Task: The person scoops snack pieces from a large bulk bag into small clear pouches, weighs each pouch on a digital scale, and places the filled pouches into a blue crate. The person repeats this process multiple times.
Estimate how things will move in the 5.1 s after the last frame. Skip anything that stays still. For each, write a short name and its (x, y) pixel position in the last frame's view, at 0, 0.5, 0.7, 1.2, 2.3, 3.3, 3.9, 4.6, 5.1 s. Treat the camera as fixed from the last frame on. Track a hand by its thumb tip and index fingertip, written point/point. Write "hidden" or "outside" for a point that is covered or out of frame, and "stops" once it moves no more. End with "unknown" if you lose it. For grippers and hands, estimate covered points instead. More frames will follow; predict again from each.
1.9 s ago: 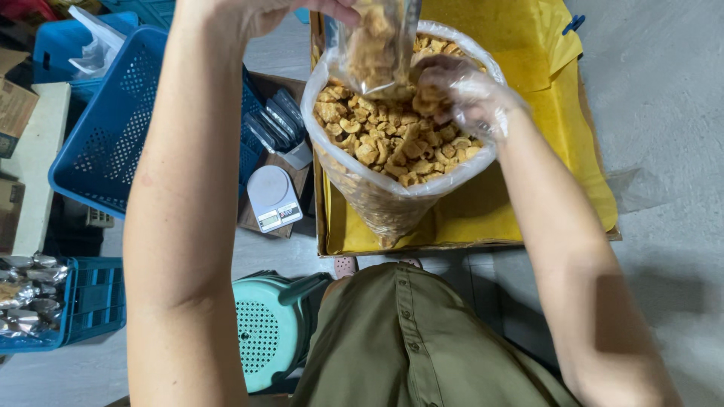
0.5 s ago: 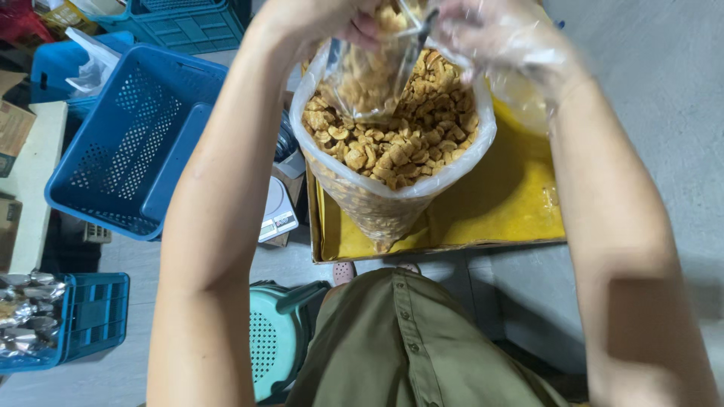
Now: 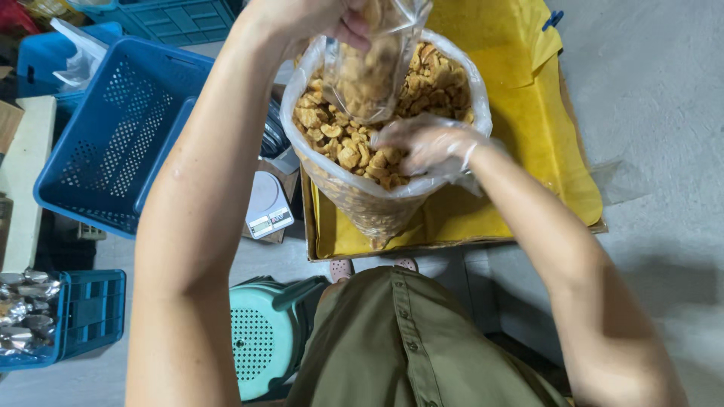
clear silver-backed pouch: (373, 62) (368, 54) (383, 58) (403, 68) (369, 66) (373, 67) (367, 73) (374, 68) (286, 144)
handful of snack pieces: hidden (425, 91) outside hidden hidden hidden hidden hidden hidden
left hand: outside (353, 23)/outside (382, 6)/outside (394, 8)/outside (347, 6)/outside (359, 18)/outside (356, 20)/outside (351, 3)/outside unknown
right hand: (409, 169)/(365, 146) (420, 106)/(408, 82) outside outside (414, 106)/(404, 89) (433, 127)/(415, 111) outside (438, 1)/outside (407, 117)/(395, 78)

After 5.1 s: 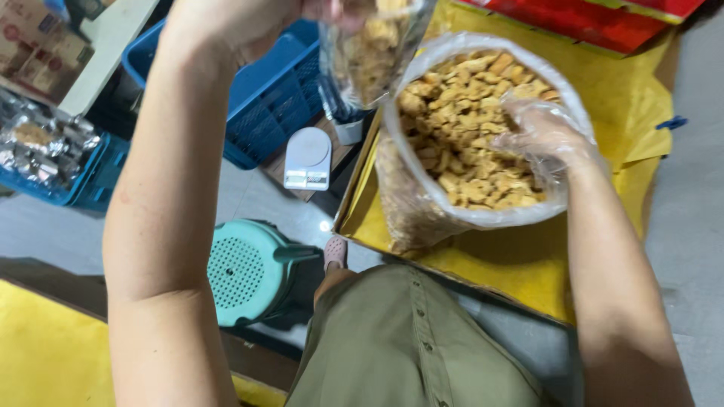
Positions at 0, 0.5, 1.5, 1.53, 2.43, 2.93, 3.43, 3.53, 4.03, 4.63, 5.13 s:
clear silver-backed pouch: (368, 119) (305, 129) (300, 121) (298, 121) (308, 130) (295, 126) (428, 7) (475, 46) (524, 107) (519, 111) (526, 115)
right hand: (493, 149)/(500, 106) (469, 168)/(481, 119) (322, 112)/(326, 104) (312, 117)/(315, 108) (322, 142)/(324, 139) (398, 112)/(400, 101) (468, 122)/(472, 117) (477, 118)/(481, 115) (657, 67)/(656, 46) (604, 65)/(609, 43) (597, 75)/(599, 52)

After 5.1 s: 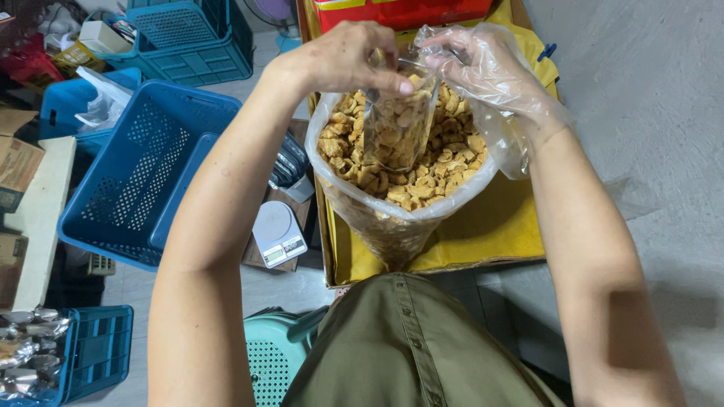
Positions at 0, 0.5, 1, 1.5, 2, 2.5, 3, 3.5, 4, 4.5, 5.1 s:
clear silver-backed pouch: (400, 115) (404, 116) (405, 119) (404, 117) (398, 120) (396, 118) (392, 119) (379, 123) (235, 83) (139, 153) (237, 171)
left hand: (407, 97)/(392, 60) (403, 76)/(395, 63) (406, 75)/(398, 65) (400, 71)/(405, 62) (406, 60)/(416, 51) (393, 72)/(392, 58) (364, 67)/(345, 68) (376, 85)/(372, 64) (218, 40)/(225, 28) (148, 151)/(141, 140) (251, 184)/(247, 165)
right hand: (427, 65)/(421, 47) (416, 81)/(417, 71) (410, 75)/(411, 68) (419, 72)/(417, 60) (429, 71)/(428, 60) (427, 67)/(428, 64) (417, 68)/(419, 64) (402, 78)/(396, 66) (257, 21)/(241, 11) (149, 135)/(134, 133) (222, 149)/(225, 152)

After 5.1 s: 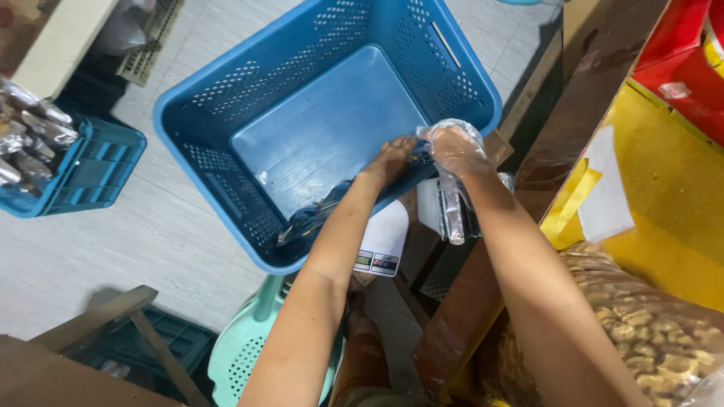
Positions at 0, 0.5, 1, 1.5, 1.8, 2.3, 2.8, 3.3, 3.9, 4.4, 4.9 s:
clear silver-backed pouch: (412, 156) (410, 155) (397, 145) (397, 145) hidden hidden hidden hidden hidden hidden hidden
clear silver-backed pouch: hidden hidden hidden (435, 181) (586, 155) outside outside outside outside outside outside
left hand: (404, 166)/(415, 139) (407, 160)/(399, 138) (422, 189)/(415, 183) (429, 181)/(428, 178) (570, 210)/(559, 197) outside/(723, 393) outside outside outside outside outside/(710, 293)
right hand: (427, 133)/(423, 133) (472, 127)/(467, 116) (500, 182)/(499, 172) (516, 200)/(520, 183) (676, 254)/(677, 230) outside outside/(717, 375) outside outside outside outside

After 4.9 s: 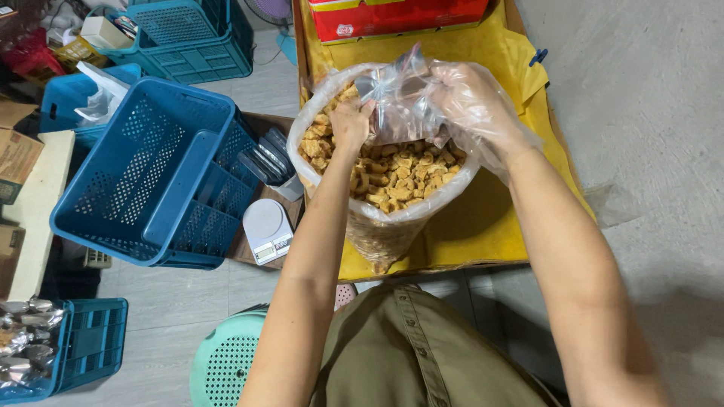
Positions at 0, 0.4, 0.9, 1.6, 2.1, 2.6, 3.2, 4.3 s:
clear silver-backed pouch: (402, 102) (409, 96) (437, 82) (410, 94) (374, 112) (377, 112) (383, 109) (405, 125)
left hand: (373, 103)/(366, 106) (369, 105)/(361, 104) (359, 87)/(367, 94) (390, 60)/(405, 57) (348, 93)/(373, 59) (356, 85)/(376, 57) (363, 82)/(390, 49) (407, 75)/(410, 59)
right hand: (427, 93)/(426, 91) (445, 88)/(435, 78) (490, 67)/(494, 60) (425, 64)/(421, 66) (398, 113)/(403, 103) (400, 130)/(410, 111) (403, 157)/(414, 148) (410, 1)/outside

